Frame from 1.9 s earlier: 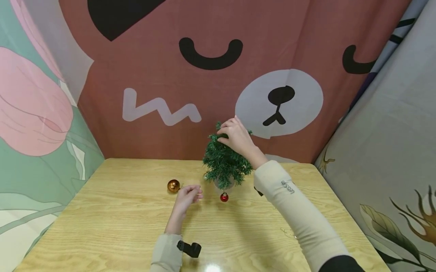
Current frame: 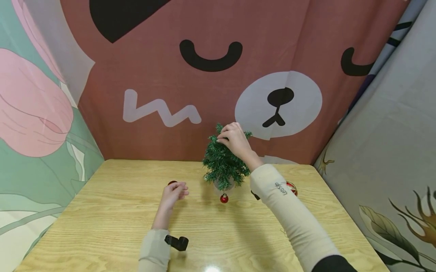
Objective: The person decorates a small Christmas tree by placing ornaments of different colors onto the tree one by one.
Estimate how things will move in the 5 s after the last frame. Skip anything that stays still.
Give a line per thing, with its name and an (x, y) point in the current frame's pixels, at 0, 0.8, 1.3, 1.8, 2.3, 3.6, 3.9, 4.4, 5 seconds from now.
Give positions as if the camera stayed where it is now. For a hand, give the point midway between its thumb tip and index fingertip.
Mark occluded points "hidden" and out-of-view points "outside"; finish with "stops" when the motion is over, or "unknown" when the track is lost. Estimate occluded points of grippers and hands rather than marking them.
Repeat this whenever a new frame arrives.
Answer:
shiny copper ball ornament: (172, 183) (172, 183) (174, 186) (174, 186) (174, 185) (178, 176) (182, 169) (185, 162) (189, 156)
left hand: (187, 185) (170, 185) (170, 187) (171, 185) (172, 184) (177, 177) (181, 171) (184, 164) (187, 158)

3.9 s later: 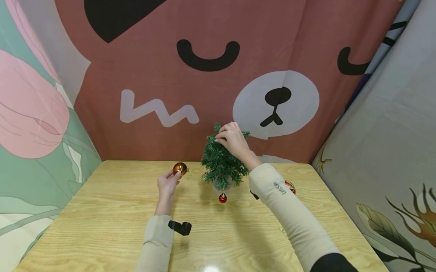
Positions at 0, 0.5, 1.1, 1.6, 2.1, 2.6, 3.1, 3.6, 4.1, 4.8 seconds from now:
shiny copper ball ornament: (180, 169) (183, 162) (187, 156) (190, 150) (193, 143) (195, 139) (195, 136) (198, 135) (196, 135) (194, 135)
left hand: (179, 171) (182, 164) (185, 158) (188, 152) (189, 143) (193, 140) stops
right hand: (217, 140) (217, 140) (217, 140) (217, 140) (217, 141) (217, 141) (215, 133) (209, 132) (210, 134) (210, 136)

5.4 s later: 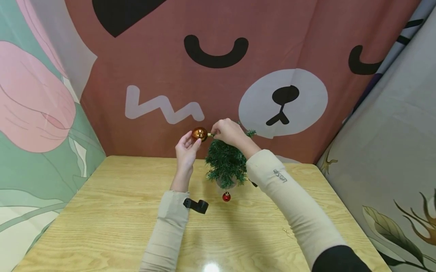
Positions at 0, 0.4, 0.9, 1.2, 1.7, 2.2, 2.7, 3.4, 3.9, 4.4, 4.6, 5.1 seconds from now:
shiny copper ball ornament: (200, 134) (200, 135) (201, 138) (200, 141) (203, 146) (204, 150) (206, 154) (209, 155) stops
left hand: (197, 135) (198, 135) (198, 138) (199, 141) (203, 146) (204, 152) (201, 154) (198, 155) (202, 158) (212, 165) (218, 168) (231, 175)
right hand: (214, 136) (213, 136) (215, 137) (215, 137) (215, 137) (222, 136) (224, 137) (237, 134) (249, 138) (259, 147) (265, 152) (276, 166)

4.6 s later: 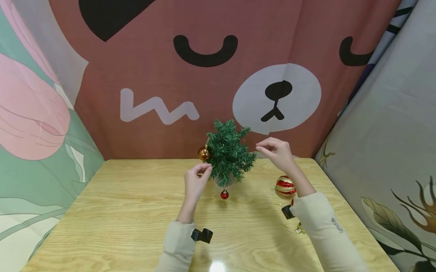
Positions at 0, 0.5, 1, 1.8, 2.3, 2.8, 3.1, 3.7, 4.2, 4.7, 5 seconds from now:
small gold ball ornament: (300, 228) (300, 228) (300, 228) (300, 228) (300, 228) (300, 228) (303, 227) (301, 227) (293, 222) (285, 215) (280, 209)
left hand: (213, 167) (226, 172) (235, 175) (240, 176) stops
right hand: (259, 148) (271, 161) (279, 181) (291, 205) (301, 217) (305, 224) (305, 227) (301, 228) (294, 223) (286, 216) (282, 209)

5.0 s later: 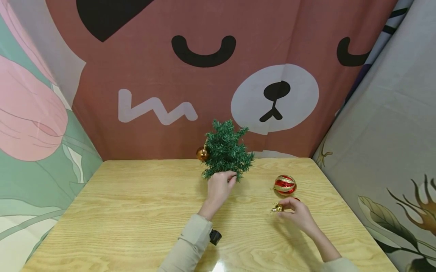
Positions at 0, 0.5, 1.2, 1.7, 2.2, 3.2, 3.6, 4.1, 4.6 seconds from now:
small gold ball ornament: (279, 209) (272, 202) (264, 194) (257, 186) (253, 180) (250, 175) (250, 175) (252, 178) (250, 180)
left hand: (239, 175) (239, 175) (239, 175) (239, 175) (239, 175) (245, 173) (247, 179) (243, 182) (240, 177)
right hand: (280, 209) (272, 204) (264, 196) (257, 187) (253, 181) (250, 176) (251, 176) (252, 179) (250, 181)

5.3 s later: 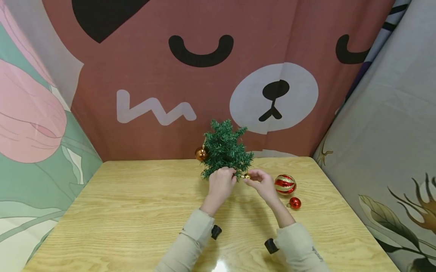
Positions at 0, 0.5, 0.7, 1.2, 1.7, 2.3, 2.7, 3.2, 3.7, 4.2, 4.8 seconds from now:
small gold ball ornament: (247, 177) (247, 180) (246, 183) (242, 188) (237, 186) stops
left hand: (238, 174) (236, 174) (237, 175) (238, 175) (237, 176) (231, 174) (226, 172) (221, 164) stops
right hand: (248, 177) (248, 181) (246, 184) (243, 188) (245, 186) (255, 190) (267, 192) (283, 196) (296, 200) (302, 203) (300, 205)

